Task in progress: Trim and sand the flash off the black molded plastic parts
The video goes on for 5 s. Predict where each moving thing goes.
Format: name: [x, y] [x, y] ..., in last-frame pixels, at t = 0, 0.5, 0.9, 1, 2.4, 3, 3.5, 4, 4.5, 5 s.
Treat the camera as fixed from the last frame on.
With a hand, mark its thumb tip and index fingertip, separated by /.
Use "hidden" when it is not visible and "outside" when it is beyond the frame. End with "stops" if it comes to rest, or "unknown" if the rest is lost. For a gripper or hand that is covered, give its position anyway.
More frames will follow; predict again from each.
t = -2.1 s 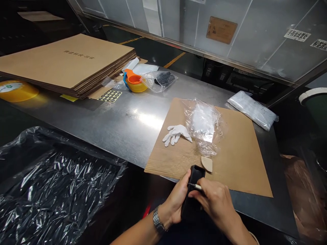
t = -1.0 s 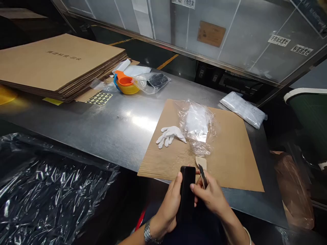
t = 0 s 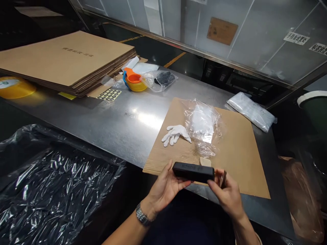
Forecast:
black molded plastic part: [194, 172] [185, 194] [185, 194] [186, 193] [187, 194] [182, 191] [183, 190] [187, 196] [186, 197] [187, 207]
metal utility knife: [223, 180] [202, 191] [197, 193] [197, 192] [198, 187] [193, 190] [193, 190] [198, 179] [197, 180] [206, 177]
left hand: [177, 161]/[187, 164] [183, 180]/[177, 166] [182, 186]/[174, 172] [183, 187]/[175, 173] [181, 187]/[173, 176] [183, 190]/[174, 177] [183, 190]/[175, 176] [182, 188]/[174, 176] [186, 194]/[180, 178] [184, 188]/[185, 178]
right hand: [207, 180]/[208, 173] [208, 198]/[198, 187] [200, 198]/[194, 189] [199, 198]/[194, 187] [200, 191]/[195, 184] [196, 195]/[192, 183] [195, 196]/[192, 183] [198, 184]/[193, 182] [185, 185]/[188, 188] [195, 179]/[196, 188]

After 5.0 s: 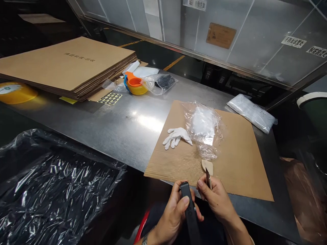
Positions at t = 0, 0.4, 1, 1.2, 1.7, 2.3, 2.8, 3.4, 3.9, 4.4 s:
black molded plastic part: [191, 212] [198, 187] [206, 196] [206, 200] [208, 204] [210, 208] [209, 206] stops
metal utility knife: [208, 180] [224, 191] [233, 187] [233, 186] [235, 186] [237, 187] [237, 187] [237, 186] stops
left hand: [187, 193]/[187, 182] [182, 180]/[182, 173] [191, 210]/[193, 197] [189, 214]/[193, 187] [192, 226]/[191, 209] [196, 235]/[195, 211] [195, 229]/[188, 215] [194, 221]/[188, 213] [195, 226]/[199, 196] [195, 222]/[199, 196]
right hand: [198, 183]/[199, 192] [210, 193]/[205, 186] [221, 185]/[217, 181] [221, 185]/[217, 182] [221, 187]/[219, 185] [222, 189]/[219, 187] [223, 190]/[220, 185] [222, 191]/[221, 185] [221, 189]/[220, 185] [221, 187]/[218, 185]

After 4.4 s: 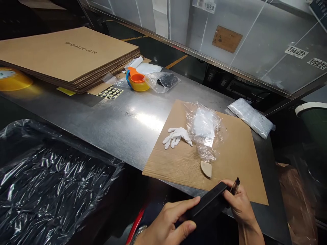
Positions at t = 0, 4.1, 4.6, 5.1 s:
black molded plastic part: [207, 206] [195, 168] stops
metal utility knife: [234, 188] [228, 164] stops
small clear plastic bag: hidden [208, 148] [212, 162] [203, 165]
right hand: [220, 189]/[217, 187] [208, 132]/[209, 135] [223, 155]/[214, 161] [205, 171]/[209, 177]

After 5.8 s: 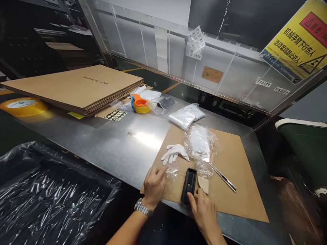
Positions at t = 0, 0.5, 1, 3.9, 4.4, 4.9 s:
black molded plastic part: [189, 186] [182, 205] [181, 192] hidden hidden hidden
black molded plastic part: hidden hidden hidden outside outside [247, 171]
small clear plastic bag: [171, 177] [180, 173] [179, 184] hidden hidden hidden
left hand: [165, 172]/[170, 168] [173, 179]/[176, 176] [175, 193]/[181, 188] unknown
right hand: [192, 193]/[194, 194] [188, 203]/[189, 217] [189, 196]/[187, 196] outside unknown

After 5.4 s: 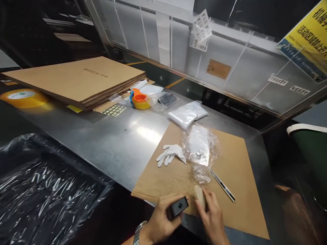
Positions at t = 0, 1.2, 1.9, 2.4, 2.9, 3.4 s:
black molded plastic part: [177, 208] [169, 206] [169, 229] [166, 215] [167, 199] [177, 225]
beige sanding wedge: [200, 197] hidden [175, 220] [167, 241] [203, 212] [211, 199]
left hand: [184, 213]/[189, 204] [165, 178]/[177, 173] [177, 198]/[189, 201] [174, 185]/[183, 186] [169, 182]/[172, 185] [184, 211]/[185, 189]

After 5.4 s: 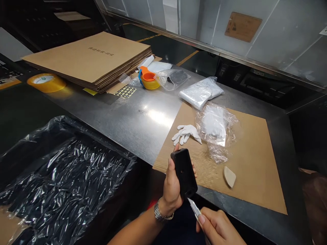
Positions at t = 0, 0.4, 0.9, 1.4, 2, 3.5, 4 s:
black molded plastic part: [184, 174] [182, 173] [182, 174] [181, 174] [172, 174] [180, 175] [180, 177]
metal utility knife: [197, 212] [195, 211] [197, 211] [196, 210] [195, 209] [208, 201] [205, 204]
left hand: [171, 157]/[177, 147] [168, 159]/[173, 146] [167, 160]/[173, 146] [166, 162]/[170, 147] [151, 170]/[156, 149] [168, 157]/[175, 148] [168, 160]/[174, 148]

